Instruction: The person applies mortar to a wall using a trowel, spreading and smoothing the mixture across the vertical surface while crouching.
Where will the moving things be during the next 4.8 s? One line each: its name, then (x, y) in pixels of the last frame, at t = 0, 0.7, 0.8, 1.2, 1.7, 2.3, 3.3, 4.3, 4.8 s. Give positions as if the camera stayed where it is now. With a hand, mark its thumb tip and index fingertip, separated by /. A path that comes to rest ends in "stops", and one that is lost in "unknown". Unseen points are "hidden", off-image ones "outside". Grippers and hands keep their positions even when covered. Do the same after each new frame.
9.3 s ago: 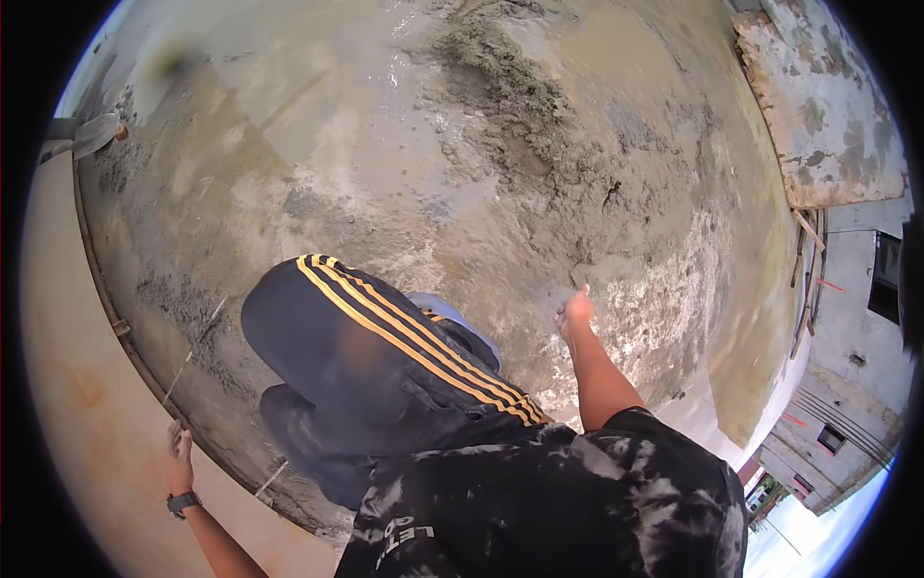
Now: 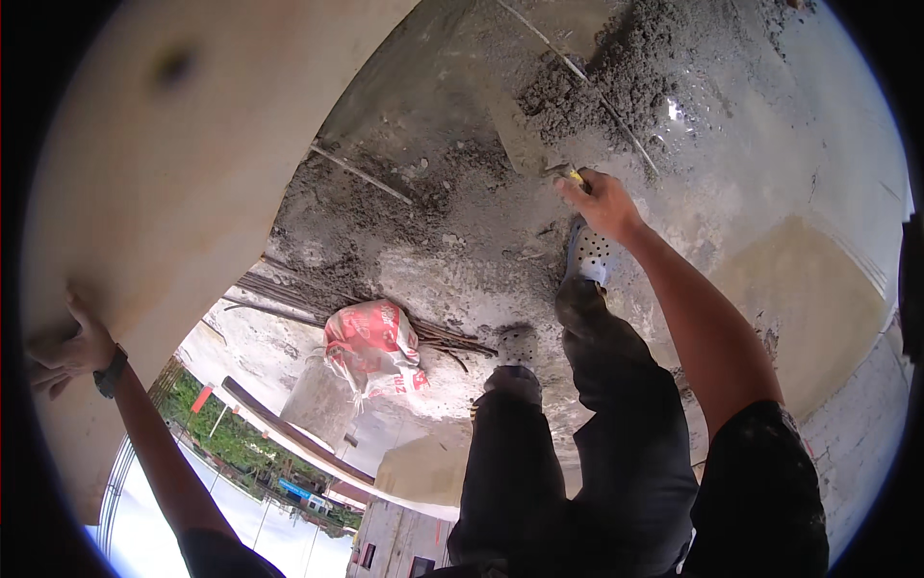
steel trowel with yellow and grey handle: (537, 156) (658, 499) (636, 511) (615, 533) (599, 546) (604, 550) (602, 543) (603, 542) (625, 493)
right hand: (558, 181)/(582, 196) (652, 509)/(638, 520) (629, 524)/(615, 532) (605, 542)/(590, 546) (595, 552)/(584, 554) (598, 556)/(589, 557) (599, 544)/(588, 546) (594, 546)/(586, 547) (625, 502)/(611, 494)

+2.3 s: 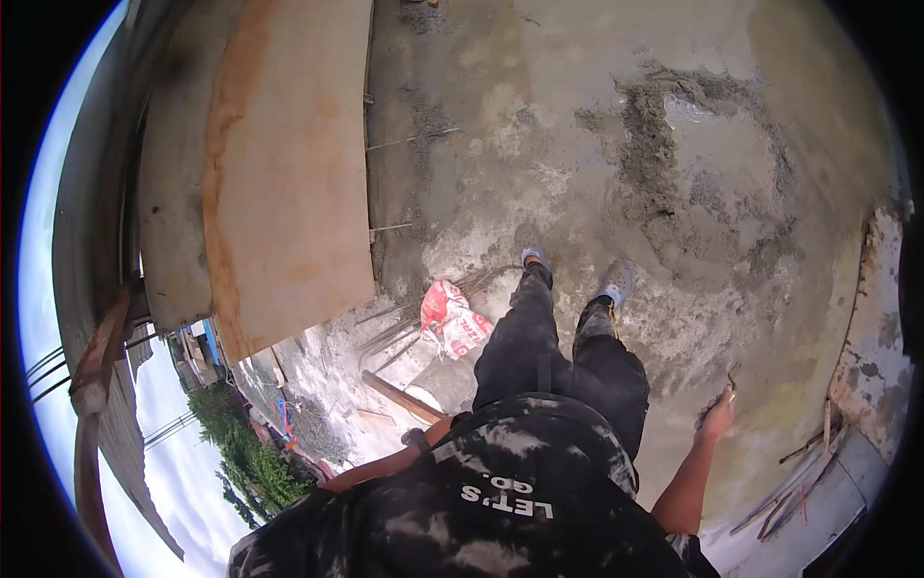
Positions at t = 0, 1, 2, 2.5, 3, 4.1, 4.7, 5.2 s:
steel trowel with yellow and grey handle: (731, 373) (730, 373) (708, 354) (623, 255) (608, 220) (637, 185) (645, 209) (660, 225)
left hand: (469, 438)/(474, 431) (466, 446)/(473, 436) (450, 289)/(455, 282) (503, 282)/(512, 244) (522, 302)/(525, 274) (524, 282)/(529, 254) (520, 280)/(525, 255) (526, 286)/(532, 260)
right hand: (731, 388)/(719, 399) (726, 376)/(716, 390) (694, 363)/(693, 378) (619, 254)/(622, 272) (611, 227)/(614, 237) (629, 187)/(629, 196) (643, 216)/(631, 220) (656, 226)/(648, 237)

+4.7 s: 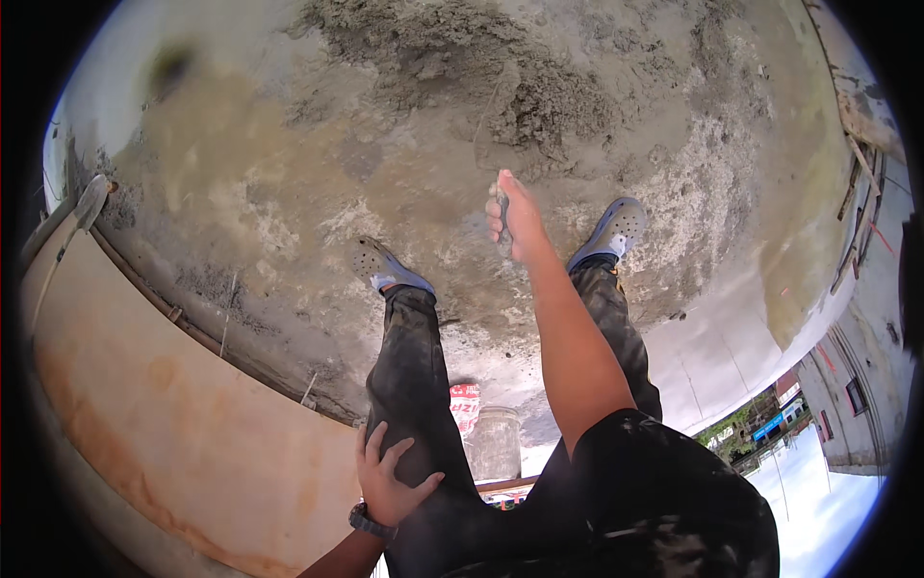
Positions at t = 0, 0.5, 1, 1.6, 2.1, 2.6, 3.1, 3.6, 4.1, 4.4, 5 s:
steel trowel with yellow and grey handle: (497, 152) (540, 136) (627, 179) (562, 148) (619, 153) (609, 186) (573, 171) (561, 186) (520, 150) (554, 174) (596, 167)
left hand: (437, 476)/(410, 446) (449, 476)/(423, 444) (445, 475)/(421, 444) (462, 474)/(438, 446) (457, 472)/(434, 445) (450, 475)/(427, 449) (453, 472)/(432, 447) (443, 470)/(422, 446) (423, 477)/(402, 450) (423, 475)/(404, 449) (439, 476)/(417, 448)
right hand: (505, 168)/(493, 193) (536, 146)/(539, 169) (641, 205)/(619, 222) (562, 152)/(553, 175) (602, 181)/(621, 174) (591, 211)/(602, 213) (554, 192)/(557, 194) (538, 215)/(549, 215) (493, 163)/(501, 168) (542, 194)/(550, 199) (566, 188)/(571, 196)

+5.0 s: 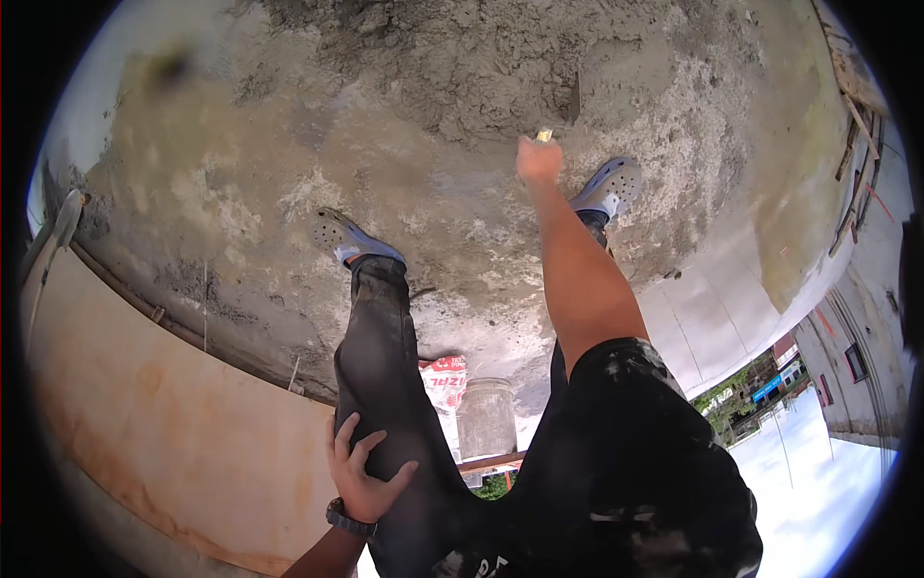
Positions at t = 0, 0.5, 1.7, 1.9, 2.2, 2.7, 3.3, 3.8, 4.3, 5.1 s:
steel trowel with yellow and grey handle: (557, 116) (542, 151) (493, 146) (460, 218) (435, 197) (482, 89) (410, 190) (494, 131) (409, 186) (438, 175)
left hand: (410, 467)/(382, 438) (408, 464)/(381, 437) (397, 446)/(373, 414) (448, 386)/(435, 343) (430, 366)/(431, 322) (397, 301)/(399, 259) (399, 312)/(405, 272) (393, 304)/(397, 264) (407, 304)/(417, 265) (386, 428)/(382, 396)
right hand: (525, 141)/(533, 150) (516, 164)/(520, 169) (517, 205)/(542, 188) (487, 247)/(506, 236) (451, 226)/(467, 229) (496, 113)/(486, 138) (438, 216)/(451, 221) (517, 150)/(509, 167) (435, 206)/(443, 215) (468, 192)/(472, 209)

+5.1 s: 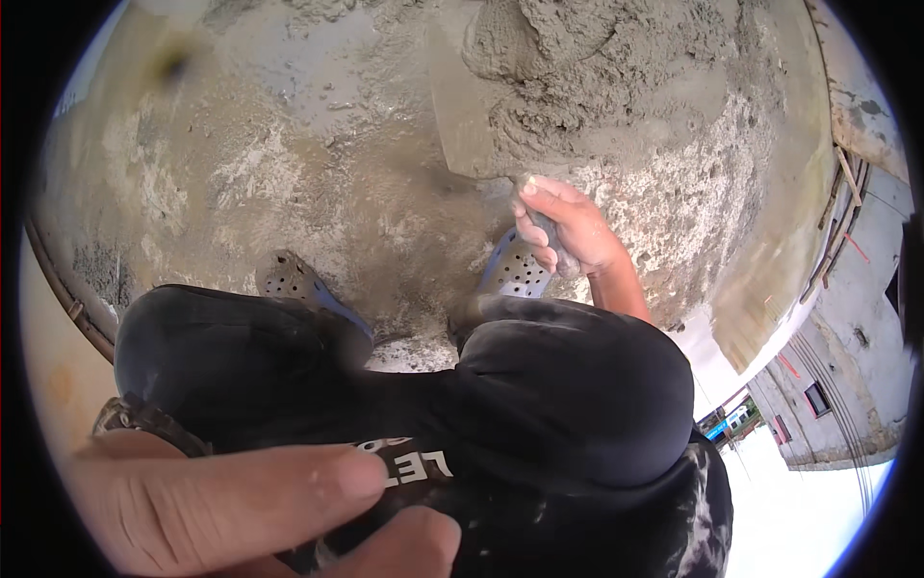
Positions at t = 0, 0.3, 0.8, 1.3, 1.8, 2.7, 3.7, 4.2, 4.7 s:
steel trowel with yellow and grey handle: (491, 142) (534, 122) (658, 114) (530, 71) (644, 193) (747, 110) (705, 126) (637, 118) (703, 114)
left hand: outside (404, 426)/(449, 340) (399, 394)/(452, 265) (405, 402)/(451, 277) (360, 394)/(406, 263) (403, 338)/(473, 217) (446, 370)/(429, 345) (493, 341)/(485, 308) (478, 337)/(475, 305)
right hand: (536, 177)/(532, 206) (563, 166)/(571, 192) (678, 156)/(657, 174) (553, 114)/(547, 146) (624, 221)/(614, 223) (697, 136)/(707, 140) (677, 173)/(676, 174) (640, 145)/(641, 148) (669, 146)/(695, 145)

